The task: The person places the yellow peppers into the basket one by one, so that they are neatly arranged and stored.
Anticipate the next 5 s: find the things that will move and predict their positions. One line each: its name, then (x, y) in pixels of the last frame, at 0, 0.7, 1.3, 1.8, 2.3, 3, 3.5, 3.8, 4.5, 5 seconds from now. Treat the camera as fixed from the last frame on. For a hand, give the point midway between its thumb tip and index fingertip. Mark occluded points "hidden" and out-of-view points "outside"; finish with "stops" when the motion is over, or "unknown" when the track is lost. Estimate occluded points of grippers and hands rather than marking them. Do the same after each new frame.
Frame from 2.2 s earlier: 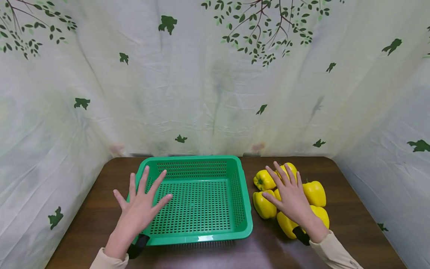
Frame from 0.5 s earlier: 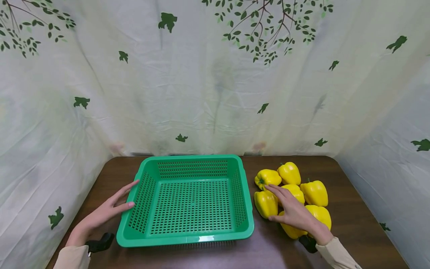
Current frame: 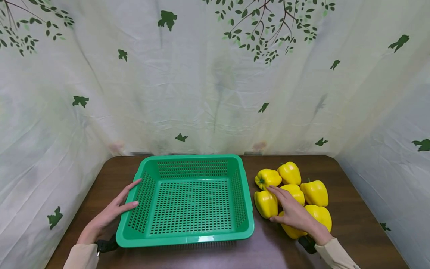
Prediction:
yellow bell pepper: (265, 204) (265, 202) (264, 194) (261, 186) (243, 184) (217, 182) (199, 179) (192, 179) (178, 183) (172, 185)
right hand: (262, 203) (262, 201) (261, 193) (258, 186) (240, 182) (213, 180) (197, 177) (188, 177) (173, 180) (165, 182)

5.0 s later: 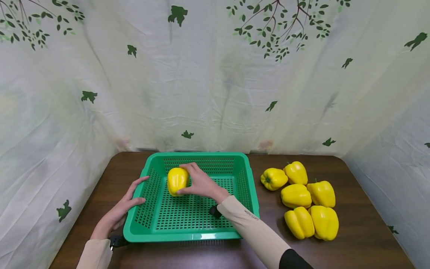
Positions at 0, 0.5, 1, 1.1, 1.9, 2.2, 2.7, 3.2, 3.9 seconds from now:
yellow bell pepper: (178, 182) (169, 183) stops
right hand: (172, 179) (164, 182) (163, 181) (163, 181) (164, 180) (169, 176) (181, 169) (197, 166) (224, 161)

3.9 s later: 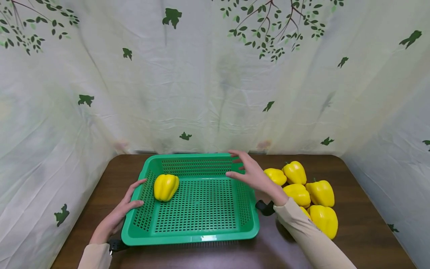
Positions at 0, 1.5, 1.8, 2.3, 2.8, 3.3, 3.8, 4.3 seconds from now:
yellow bell pepper: (275, 176) (275, 176) (269, 180) (266, 178) (263, 178) stops
right hand: (221, 162) (267, 171) (262, 174) (260, 179) (260, 179) (259, 178) stops

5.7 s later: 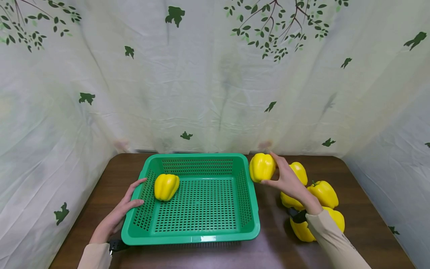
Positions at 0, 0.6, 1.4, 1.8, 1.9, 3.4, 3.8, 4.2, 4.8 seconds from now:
yellow bell pepper: (262, 167) (243, 169) (222, 173) (211, 177) (209, 178) (189, 183) stops
right hand: (260, 166) (239, 168) (217, 172) (206, 176) (204, 176) (183, 181) (182, 182) (182, 182) (186, 179)

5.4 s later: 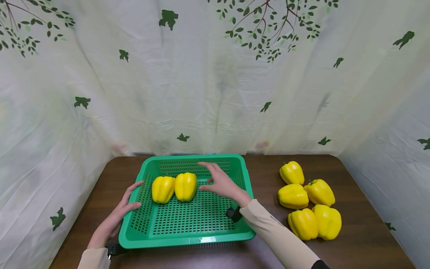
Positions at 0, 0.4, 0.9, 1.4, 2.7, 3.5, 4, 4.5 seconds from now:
yellow bell pepper: (292, 173) (292, 173) (292, 173) (292, 173) (292, 173) (292, 173) (289, 172) (277, 172)
right hand: (193, 175) (197, 173) (206, 170) (222, 163) (258, 164) (276, 165) (282, 168) (272, 169)

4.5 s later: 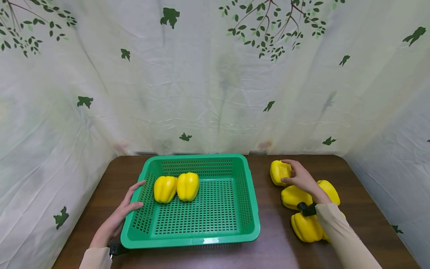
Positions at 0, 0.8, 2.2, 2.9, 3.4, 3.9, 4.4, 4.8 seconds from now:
yellow bell pepper: (280, 173) (278, 172) (269, 166) (254, 164) (240, 167) (228, 170) (218, 174) (211, 177)
right hand: (276, 170) (273, 172) (266, 166) (251, 164) (237, 167) (225, 169) (214, 173) (207, 175)

